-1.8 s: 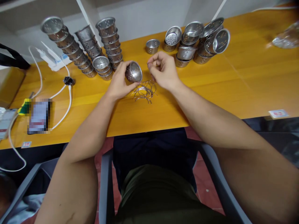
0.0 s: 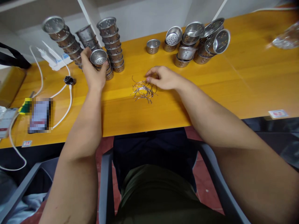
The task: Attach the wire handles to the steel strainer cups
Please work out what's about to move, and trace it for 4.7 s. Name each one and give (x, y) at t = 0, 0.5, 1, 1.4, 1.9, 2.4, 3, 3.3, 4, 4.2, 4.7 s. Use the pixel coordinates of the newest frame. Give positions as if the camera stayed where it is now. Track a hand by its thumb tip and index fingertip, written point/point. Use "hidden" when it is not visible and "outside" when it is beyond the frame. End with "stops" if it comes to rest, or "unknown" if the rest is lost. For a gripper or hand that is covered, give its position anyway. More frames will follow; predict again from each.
perforated steel strainer cup: (186, 53) (186, 53) (155, 64) (136, 70) (136, 73) (142, 75) (136, 72) (104, 51) (96, 54) (96, 53) (99, 54)
thin curved wire handle: hidden hidden hidden hidden (144, 73) (146, 68) (152, 62) (145, 76) (144, 83) hidden hidden
left hand: (105, 61)/(88, 49) (109, 65)/(86, 46) (134, 77)/(128, 56) (140, 86)/(135, 62) (141, 88)/(136, 65) (145, 90)/(140, 67) (143, 85)/(135, 63) (116, 63)/(94, 43) (101, 65)/(84, 44) (101, 65)/(96, 51) (108, 59)/(89, 41)
right hand: (143, 82)/(145, 80) (171, 46)/(176, 39) unknown

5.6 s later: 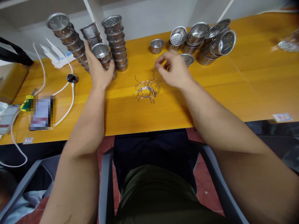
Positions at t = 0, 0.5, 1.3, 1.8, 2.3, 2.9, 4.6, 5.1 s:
perforated steel strainer cup: (187, 60) (178, 62) (143, 73) (144, 72) (129, 58) (94, 45) (98, 47) (97, 46)
perforated steel strainer cup: (225, 43) (225, 43) (225, 43) (225, 43) (225, 43) (225, 43) hidden (218, 43)
thin curved wire handle: hidden hidden hidden (151, 72) (153, 70) (147, 83) hidden hidden
left hand: (110, 63)/(85, 42) (133, 73)/(125, 41) (147, 87)/(147, 63) (147, 87)/(146, 60) (135, 74)/(118, 41) (95, 64)/(79, 36) (106, 69)/(77, 33) (133, 72)/(121, 39)
right hand: (150, 69)/(156, 67) (171, 69)/(172, 69) (136, 79)/(148, 78) (140, 66)/(153, 72) (158, 54)/(164, 63) (142, 87)/(147, 83) (207, 49)/(217, 25) (220, 48)/(219, 39)

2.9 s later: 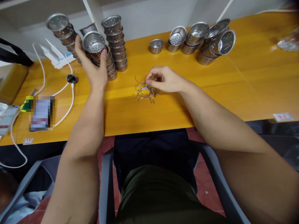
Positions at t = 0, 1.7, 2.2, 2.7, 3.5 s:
perforated steel strainer cup: (224, 43) hidden (218, 42) (153, 55) (147, 75)
left hand: (95, 64)/(80, 36) (106, 69)/(77, 33) (133, 72)/(121, 39) (144, 82)/(137, 49) (149, 91)/(147, 64)
right hand: (142, 87)/(147, 83) (207, 49)/(217, 24) (220, 47)/(219, 38) (148, 70)/(154, 66) (141, 75)/(146, 61)

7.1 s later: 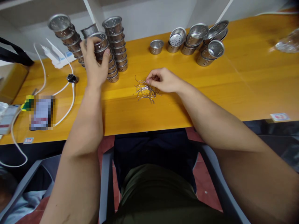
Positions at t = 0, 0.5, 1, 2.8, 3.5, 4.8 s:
perforated steel strainer cup: (198, 34) (198, 34) (196, 35) hidden (145, 70) (140, 61)
thin curved wire handle: hidden hidden hidden hidden (148, 68) (161, 59)
left hand: (106, 57)/(102, 43) (109, 59)/(81, 27) (110, 61)/(81, 26) (145, 78)/(137, 46) (149, 82)/(145, 61) (146, 76)/(137, 48)
right hand: (143, 85)/(147, 83) (166, 58)/(168, 56) (184, 49)/(193, 32) unknown

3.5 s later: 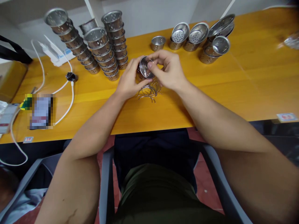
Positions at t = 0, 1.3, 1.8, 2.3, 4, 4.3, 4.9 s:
perforated steel strainer cup: (146, 68) (141, 58) (82, 19) (89, 27) stops
perforated steel strainer cup: (220, 46) (220, 46) (220, 46) (220, 46) (220, 46) (203, 52) (166, 64)
thin curved wire handle: (149, 66) (163, 56) (150, 75) (149, 76) hidden hidden hidden
left hand: (150, 80)/(146, 58) (146, 74)/(137, 45) (124, 48)/(115, 32) (86, 35)/(67, 19) unknown
right hand: (139, 64)/(147, 63) (157, 47)/(163, 51) (143, 74)/(150, 74) (144, 76)/(150, 74) (156, 66)/(160, 62) (204, 50)/(223, 20) unknown

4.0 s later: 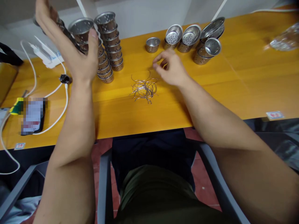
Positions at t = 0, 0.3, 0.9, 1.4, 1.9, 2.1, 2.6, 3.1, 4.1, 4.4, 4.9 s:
perforated steel strainer cup: (211, 48) (196, 53) (161, 65) (135, 74) (137, 76) (137, 75) (137, 73) (136, 73) (143, 66) (149, 60) (136, 59)
right hand: (152, 68)/(155, 64) (197, 52)/(214, 23) unknown

